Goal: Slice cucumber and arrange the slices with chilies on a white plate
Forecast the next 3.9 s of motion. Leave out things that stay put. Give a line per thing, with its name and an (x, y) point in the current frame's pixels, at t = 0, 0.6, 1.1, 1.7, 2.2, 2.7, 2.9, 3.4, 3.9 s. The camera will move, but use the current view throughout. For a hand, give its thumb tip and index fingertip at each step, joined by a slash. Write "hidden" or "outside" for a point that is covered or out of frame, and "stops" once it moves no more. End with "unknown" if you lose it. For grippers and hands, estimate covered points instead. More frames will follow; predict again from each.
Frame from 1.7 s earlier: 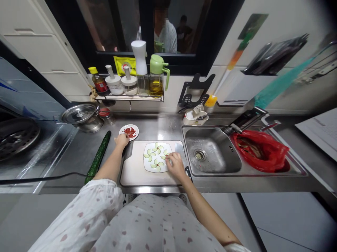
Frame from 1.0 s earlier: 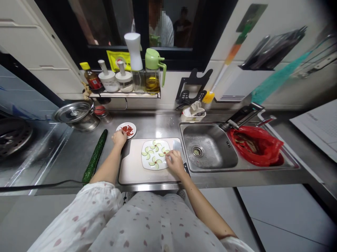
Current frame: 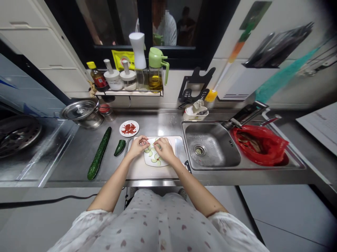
left hand: (150, 144)/(147, 140) (151, 146)/(149, 142) (150, 149)/(150, 144) (147, 149)/(148, 147) stops

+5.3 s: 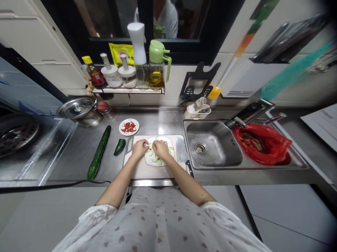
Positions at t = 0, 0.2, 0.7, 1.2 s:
left hand: (148, 147)/(148, 144) (146, 145)/(146, 143) (142, 147)/(141, 145) (145, 157)/(144, 155)
right hand: (154, 145)/(154, 147) (157, 143)/(156, 144) (174, 147)/(173, 147) (174, 157)/(174, 154)

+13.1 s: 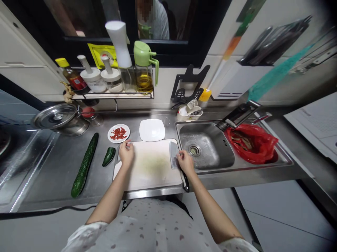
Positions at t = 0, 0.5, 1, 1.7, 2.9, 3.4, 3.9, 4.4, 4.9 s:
short cut cucumber piece: (109, 156) (109, 155) (109, 154) (140, 163) (143, 165) (144, 163) stops
kitchen knife with black handle: (175, 159) (176, 159) (176, 159) (176, 160) (168, 158) (152, 165) (151, 165) (151, 165) (148, 161)
left hand: (131, 144)/(130, 140) (113, 154)/(104, 150) (114, 155)/(107, 151) (142, 167)/(142, 158) (146, 167)/(145, 160) (145, 165)/(147, 160) stops
right hand: (178, 154)/(179, 153) (179, 165)/(182, 164) (178, 165)/(183, 165) (177, 164)/(183, 165) (172, 164)/(172, 164) (159, 171)/(158, 170) (158, 172)/(157, 171) (158, 172)/(156, 171) (157, 171)/(153, 168)

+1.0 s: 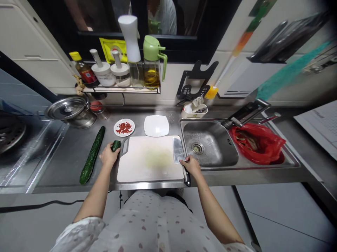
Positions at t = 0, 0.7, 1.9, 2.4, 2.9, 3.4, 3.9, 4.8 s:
short cut cucumber piece: (115, 147) (144, 157) (147, 159) (148, 157) stops
kitchen knife with black handle: (180, 154) (180, 155) (172, 152) (156, 157) (155, 158) (155, 157) (152, 154) (151, 152)
left hand: (119, 147)/(113, 143) (146, 161)/(146, 152) (150, 161)/(149, 154) (149, 158)/(151, 154) stops
right hand: (181, 160)/(186, 161) (180, 160)/(186, 161) (175, 159)/(175, 159) (162, 164)/(161, 164) (161, 166)/(160, 165) (162, 166)/(159, 164) (161, 164)/(157, 162) (158, 162)/(155, 159)

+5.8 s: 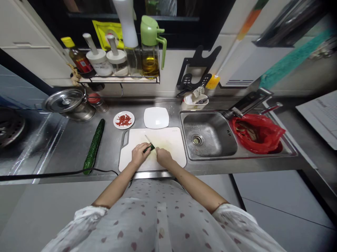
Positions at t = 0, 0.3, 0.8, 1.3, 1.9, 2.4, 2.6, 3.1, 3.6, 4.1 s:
kitchen knife with black handle: (152, 145) (151, 143) (152, 145) (152, 145) (152, 145) (155, 150) (154, 147) (150, 144) (157, 152) (162, 157)
right hand: (160, 154)/(157, 153) (157, 151)/(155, 149) (160, 154)/(157, 153) (159, 153)/(155, 151) (158, 153)/(155, 152) (162, 159)/(159, 157) (161, 156)/(157, 155) (157, 152)/(154, 150) (165, 162)/(162, 159) (170, 166)/(168, 164)

